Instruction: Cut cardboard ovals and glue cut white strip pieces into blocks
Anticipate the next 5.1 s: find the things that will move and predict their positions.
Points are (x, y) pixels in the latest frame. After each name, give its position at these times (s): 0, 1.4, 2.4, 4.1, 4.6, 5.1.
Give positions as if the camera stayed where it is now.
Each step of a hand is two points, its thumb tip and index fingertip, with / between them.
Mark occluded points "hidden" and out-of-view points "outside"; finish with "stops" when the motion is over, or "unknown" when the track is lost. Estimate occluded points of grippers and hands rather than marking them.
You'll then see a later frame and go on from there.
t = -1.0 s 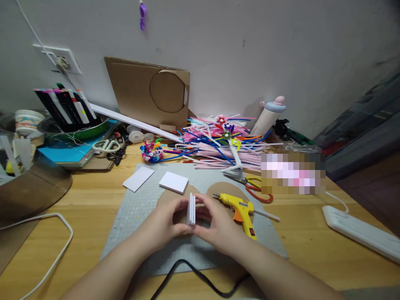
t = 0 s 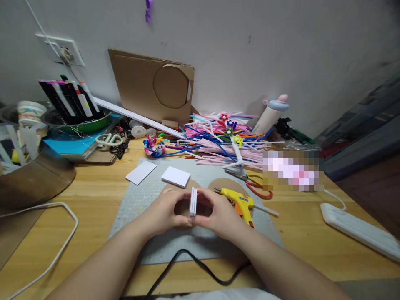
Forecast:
white foam board stack: (194, 203) (206, 199) (193, 208) stops
white foam board piece: (191, 203) (177, 188) (190, 207) stops
left hand: (196, 225)/(201, 198) (178, 197)/(189, 187) (185, 226)/(199, 211) (196, 222)/(197, 197) (194, 222)/(195, 193) (197, 223)/(198, 197)
right hand: (190, 222)/(189, 195) (202, 209)/(205, 186) (183, 224)/(191, 203) (192, 223)/(188, 190) (192, 221)/(186, 192) (192, 223)/(189, 188)

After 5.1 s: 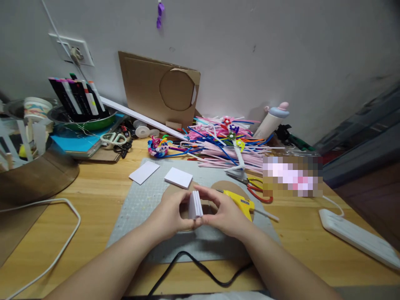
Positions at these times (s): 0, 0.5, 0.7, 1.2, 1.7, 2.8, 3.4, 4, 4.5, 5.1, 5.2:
white foam board stack: (197, 205) (196, 205) (195, 204) (196, 203) (197, 204) (203, 224) (202, 244) (190, 212) (189, 209) (194, 218) (195, 218)
white foam board piece: (193, 206) (192, 205) (192, 205) (192, 204) (193, 205) (196, 228) (197, 251) (187, 217) (187, 215) (192, 223) (193, 224)
red and yellow scissors: (250, 184) (250, 184) (250, 184) (250, 184) (250, 184) (250, 184) (250, 184) (248, 184) (245, 217) (239, 231) (239, 231)
right hand: (196, 223)/(193, 188) (194, 222)/(192, 193) (194, 222)/(191, 191) (193, 221)/(191, 193) (192, 218)/(193, 193) (201, 246)/(194, 204) (230, 277)/(196, 207) (255, 191)/(256, 191) (240, 238)/(234, 215) (229, 251)/(241, 235) (230, 251)/(241, 237)

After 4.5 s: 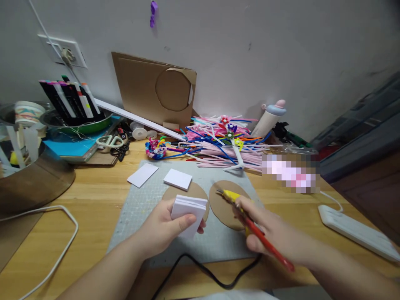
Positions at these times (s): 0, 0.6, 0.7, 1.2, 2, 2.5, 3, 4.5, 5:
white foam board stack: (189, 212) (195, 222) (196, 222) (195, 225) (200, 233) (198, 232) (199, 232) (198, 217) (199, 215)
white foam board piece: (188, 219) (194, 227) (194, 227) (194, 228) (199, 235) (197, 234) (197, 234) (198, 220) (199, 218)
red and yellow scissors: (247, 218) (241, 232) (242, 232) (242, 231) (239, 233) (234, 228) (231, 202) (252, 183) (252, 183)
left hand: (198, 216)/(202, 217) (204, 230)/(207, 229) (205, 229)/(207, 229) (205, 228)/(206, 230) (211, 232)/(213, 238) (210, 230)/(211, 236) (211, 232)/(209, 236) (202, 198)/(204, 195) unknown
right hand: (243, 240)/(236, 216) (232, 254)/(243, 237) (232, 254)/(244, 239) (230, 252)/(250, 242) (225, 248)/(243, 242) (223, 242)/(237, 238) (224, 209)/(235, 211) (207, 217)/(202, 217) (207, 217)/(202, 216)

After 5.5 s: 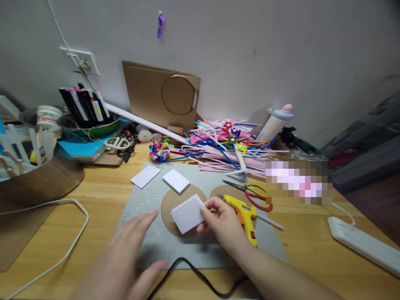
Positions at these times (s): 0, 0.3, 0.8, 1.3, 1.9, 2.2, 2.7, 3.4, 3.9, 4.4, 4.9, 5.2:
white foam board stack: (188, 214) (198, 207) (191, 207) (184, 206) stops
white foam board piece: (188, 213) (198, 205) (203, 207) (208, 207) (192, 251) (168, 189) (169, 189) (174, 191) (186, 205) (186, 205) (182, 208) (185, 206)
yellow hot glue gun: (243, 212) (243, 212) (243, 212) (243, 212) (243, 212) (242, 212) (250, 213) (235, 188) (235, 189) (234, 189) stops
left hand: (158, 259)/(154, 220) (195, 218)/(199, 200) (196, 228)/(195, 203) (186, 210)/(187, 196) (195, 222)/(215, 250) (165, 180)/(181, 182) (165, 179)/(181, 179) (173, 184)/(179, 179) (188, 216)/(188, 205) (188, 217)/(188, 207) (167, 181)/(168, 181) (188, 218)/(189, 197)
right hand: (199, 206)/(202, 213) (206, 202)/(206, 204) (205, 216)/(203, 194) (219, 217)/(213, 188) (222, 261)/(207, 209) (241, 225)/(256, 236) (251, 233)/(244, 225) (231, 200)/(223, 193) (227, 193)/(223, 189) stops

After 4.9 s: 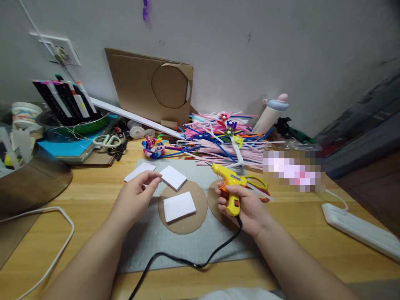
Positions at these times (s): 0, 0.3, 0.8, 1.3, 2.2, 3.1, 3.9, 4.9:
white foam board piece: (179, 206) (183, 204) (182, 195) (185, 206) (181, 199) (183, 199) (177, 191) (174, 187)
yellow hot glue gun: (232, 184) (230, 185) (229, 185) (224, 196) (228, 196) (219, 204) (224, 197) (224, 196)
left hand: (162, 178)/(163, 179) (186, 215)/(186, 194) (186, 206)/(184, 189) (178, 198)/(194, 190) (173, 192)/(189, 186) (177, 197)/(189, 180) (171, 191)/(179, 174) (168, 188)/(178, 175)
right hand: (224, 189)/(221, 185) (224, 190)/(221, 185) (223, 190)/(220, 185) (223, 197)/(211, 199) (224, 197)/(223, 210) (218, 207)/(210, 218) (218, 198)/(218, 209) (218, 198)/(221, 210)

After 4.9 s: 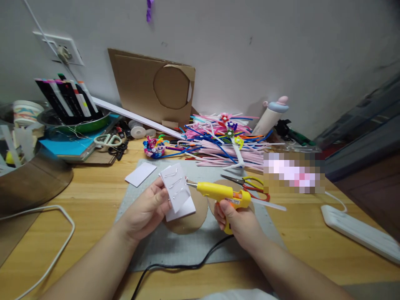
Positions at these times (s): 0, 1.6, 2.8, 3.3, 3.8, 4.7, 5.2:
white foam board piece: (176, 187) (172, 186) (175, 220) (181, 260) (241, 201) (194, 210) (191, 209)
yellow hot glue gun: (225, 197) hidden (241, 200) stops
left hand: (169, 188)/(179, 175) (168, 188)/(174, 171) (160, 202)/(192, 201) (170, 240)/(195, 230) (179, 197)/(182, 196) (184, 224)/(189, 198) (186, 222)/(190, 199)

